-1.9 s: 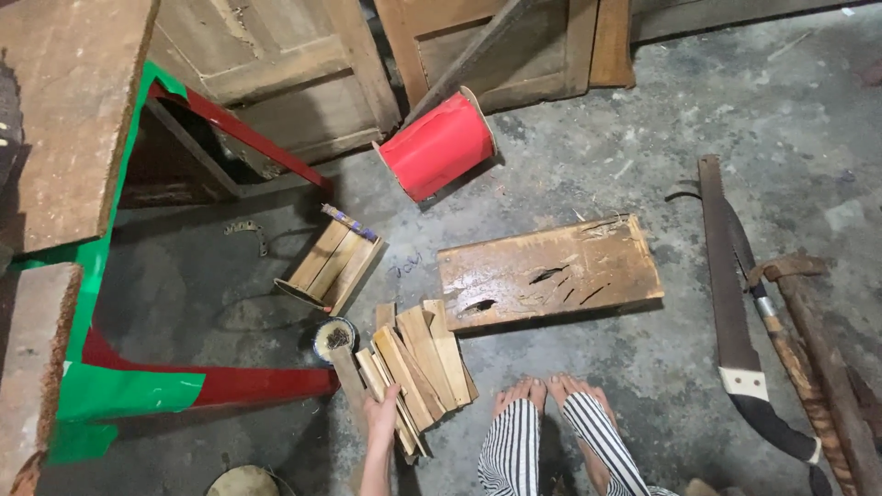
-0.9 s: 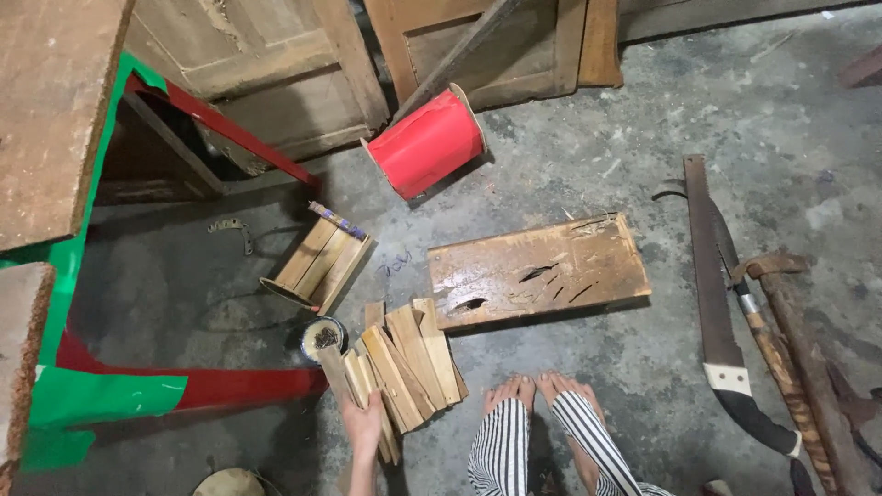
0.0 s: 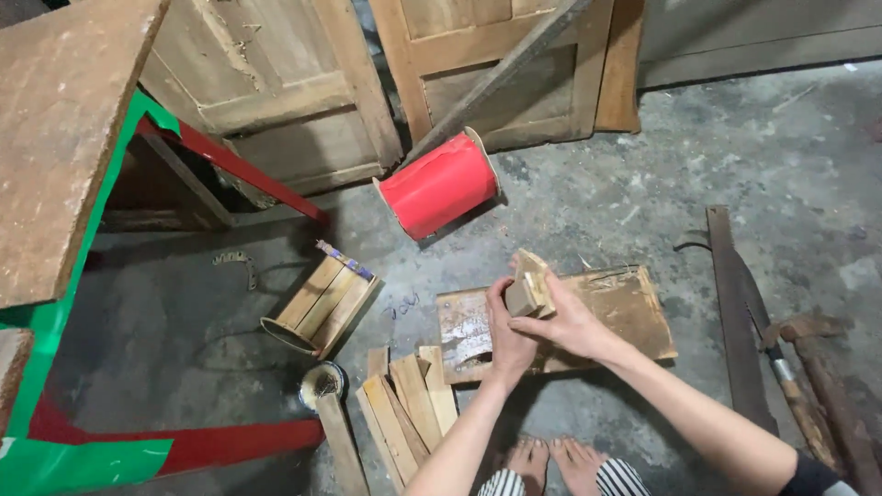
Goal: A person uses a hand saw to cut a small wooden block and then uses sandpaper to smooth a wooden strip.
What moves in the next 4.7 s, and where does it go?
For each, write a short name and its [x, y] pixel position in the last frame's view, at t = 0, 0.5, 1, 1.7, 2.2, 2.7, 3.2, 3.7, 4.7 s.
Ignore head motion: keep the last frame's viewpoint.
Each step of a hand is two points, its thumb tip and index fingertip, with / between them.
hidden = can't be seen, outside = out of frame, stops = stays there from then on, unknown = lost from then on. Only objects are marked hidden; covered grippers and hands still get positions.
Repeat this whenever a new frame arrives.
small bundle of wooden slats: [393, 424] [393, 424] [393, 424] [393, 424] [393, 424] [393, 424] [393, 424] [392, 417] [417, 344]
left hand: [551, 314]/[510, 279] [544, 310]/[514, 278] [544, 319]/[517, 274] [544, 316]/[528, 281] [541, 305]/[516, 273] [542, 306]/[520, 286] [528, 336]/[493, 285] [417, 418]/[368, 417] [455, 349]/[447, 328]
right hand: [506, 328]/[519, 257] [500, 322]/[517, 254] [501, 321]/[518, 261] [507, 305]/[513, 266] [506, 309]/[501, 269] [504, 312]/[495, 272] [508, 307]/[498, 273] [513, 306]/[504, 278] [505, 309]/[499, 272]

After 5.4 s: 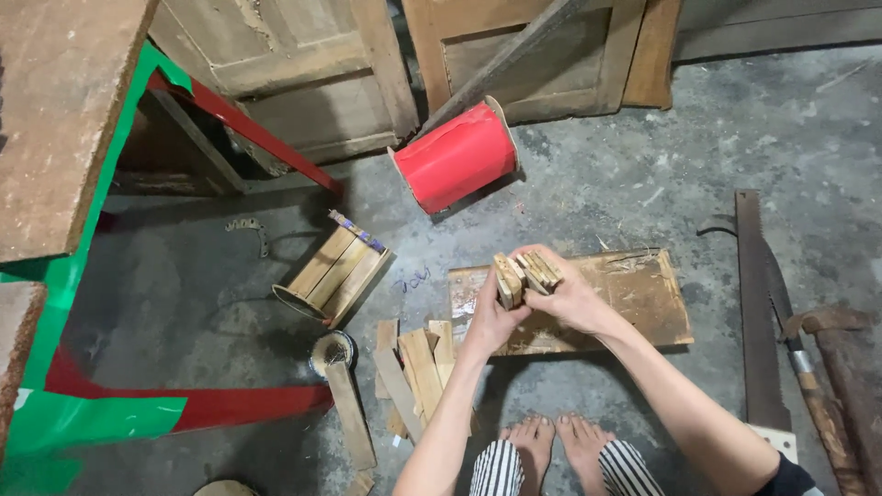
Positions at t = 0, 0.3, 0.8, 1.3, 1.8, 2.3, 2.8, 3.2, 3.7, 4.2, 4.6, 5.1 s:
bundle of wooden slats: [537, 273] [526, 278] [528, 270] [534, 268] [558, 240] [536, 261] [537, 259] [503, 284] [396, 358] [393, 377] stops
left hand: [532, 309]/[515, 255] [540, 319]/[512, 249] [552, 299]/[530, 256] [554, 295]/[532, 254] [570, 279]/[549, 241] [564, 289]/[546, 257] [559, 289]/[540, 262] [522, 313]/[505, 289] [427, 371]/[390, 359] [413, 376]/[386, 369] [414, 365]/[380, 362] [401, 368]/[369, 364]
right hand: [525, 296]/[514, 252] [531, 306]/[520, 245] [513, 303]/[515, 243] [517, 301]/[521, 246] [534, 269]/[543, 217] [525, 292]/[525, 240] [523, 291]/[524, 239] [481, 311]/[484, 246] [546, 353]/[535, 304] [565, 373]/[548, 313] stops

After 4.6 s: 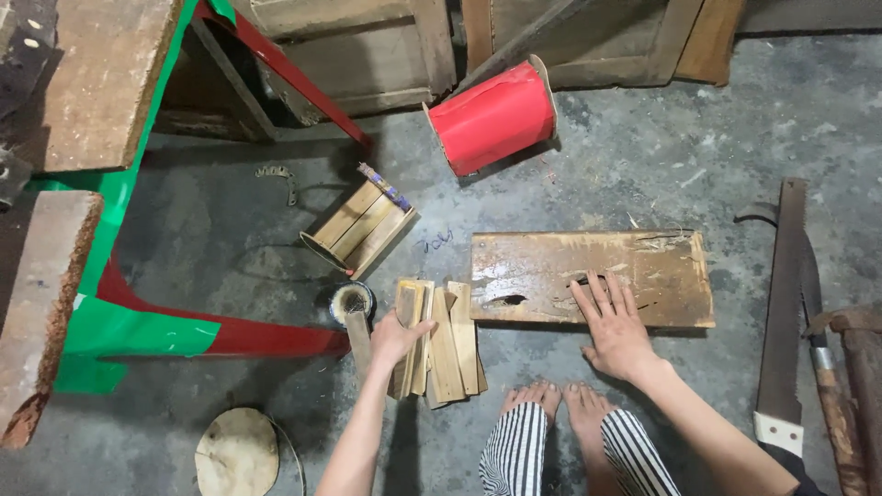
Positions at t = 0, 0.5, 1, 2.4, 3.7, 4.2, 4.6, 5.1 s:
pale wooden strip: hidden hidden hidden [398, 317] [390, 361] [486, 252] [574, 223] [561, 228]
reddish-brown sandpaper piece: hidden hidden hidden hidden outside [669, 426] [579, 246] [557, 242]
left hand: [434, 323]/[400, 318] [421, 325]/[390, 319] [405, 332]/[378, 314] [408, 337]/[397, 318] [400, 390]/[386, 361] [488, 268]/[477, 259] [568, 202]/[588, 210] [553, 213]/[577, 222]
right hand: [584, 350]/[574, 287] [586, 352]/[575, 287] [586, 353]/[576, 287] [594, 331]/[587, 288] outside outside [609, 267]/[566, 242] [560, 252]/[552, 245]

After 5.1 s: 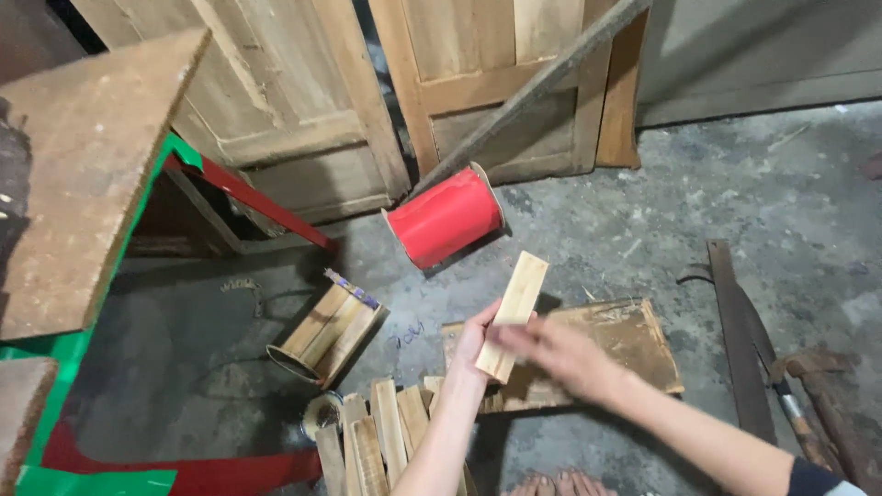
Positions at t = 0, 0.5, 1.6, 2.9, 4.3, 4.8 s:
pale wooden strip: [513, 316] [516, 318] [522, 324] [529, 324] [521, 334] [528, 330]
reddish-brown sandpaper piece: [504, 335] [510, 336] [557, 268] [555, 291] [562, 280] [522, 312]
left hand: [502, 302]/[526, 308] [505, 306]/[527, 308] [516, 304]/[538, 313] [519, 309]/[538, 317] [529, 319]/[536, 315] [531, 321]/[537, 320]
right hand: [507, 346]/[502, 337] [541, 355]/[516, 336] [577, 297]/[563, 265] [564, 318]/[555, 283] [591, 310]/[573, 281] [557, 323]/[550, 312]

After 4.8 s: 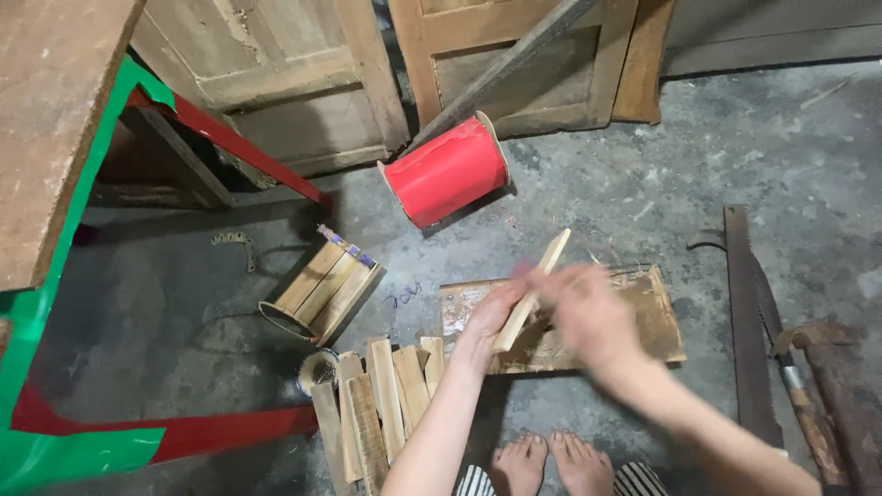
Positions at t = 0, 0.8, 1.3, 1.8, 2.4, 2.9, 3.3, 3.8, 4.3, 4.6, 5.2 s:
reddish-brown sandpaper piece: [528, 273] [511, 312] [537, 276] [501, 334] [552, 259] [562, 265] [561, 276] [503, 335] [549, 273] [501, 332] [608, 251]
left hand: [535, 281]/[541, 281] [531, 277]/[539, 268] [523, 279]/[532, 277] [507, 270]/[537, 279] [517, 277]/[537, 285] [523, 276]/[539, 288] [521, 276]/[540, 288] [526, 277]/[547, 290] [527, 278]/[546, 287] [521, 276]/[544, 289] [527, 280]/[546, 288]
right hand: [564, 285]/[557, 273] [552, 310]/[533, 281] [564, 296]/[535, 268] [532, 361]/[509, 338] [565, 288]/[549, 254] [573, 293]/[566, 260] [574, 305]/[563, 277] [535, 361]/[510, 337] [564, 271]/[566, 278] [552, 311]/[549, 289] [621, 282]/[613, 252]

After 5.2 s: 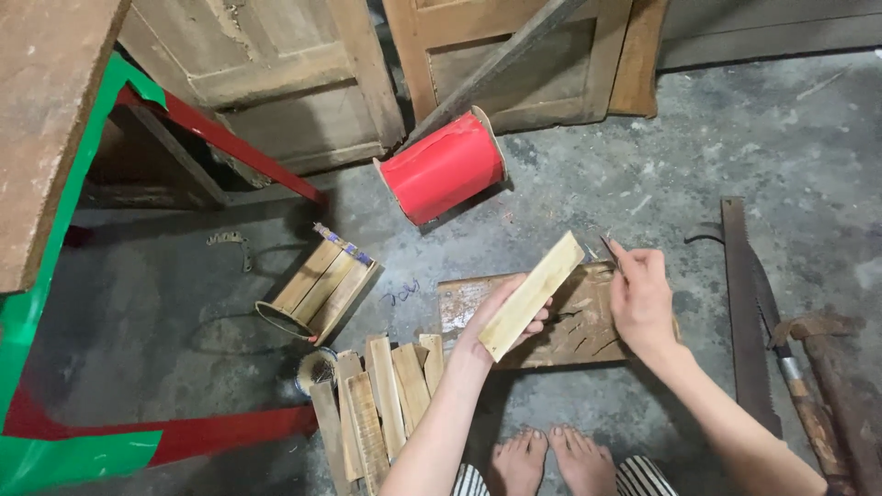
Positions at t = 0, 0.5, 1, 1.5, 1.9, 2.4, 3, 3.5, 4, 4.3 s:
pale wooden strip: [532, 295] [532, 288] [529, 300] [531, 304] [526, 277] [525, 275] [513, 267] [520, 269] [528, 272] [523, 265]
reddish-brown sandpaper piece: [608, 247] [498, 332] [540, 276] [588, 229] [495, 346] [524, 251] [497, 299] [484, 324] [524, 270] [507, 317]
left hand: [526, 277]/[546, 284] [531, 283]/[549, 273] [530, 291]/[534, 280] [529, 290]/[530, 275] [507, 269]/[541, 290] [511, 266]/[534, 269] [498, 253]/[522, 253] [499, 265]/[509, 251] [507, 265]/[527, 269] [505, 261]/[528, 265]
right hand: [621, 278]/[613, 248] [535, 347]/[502, 330] [544, 275]/[547, 282] [609, 258]/[595, 228] [530, 366]/[497, 342] [549, 268]/[530, 239] [499, 292]/[491, 282] [528, 346]/[487, 315] [542, 288]/[523, 263] [537, 337]/[510, 311]

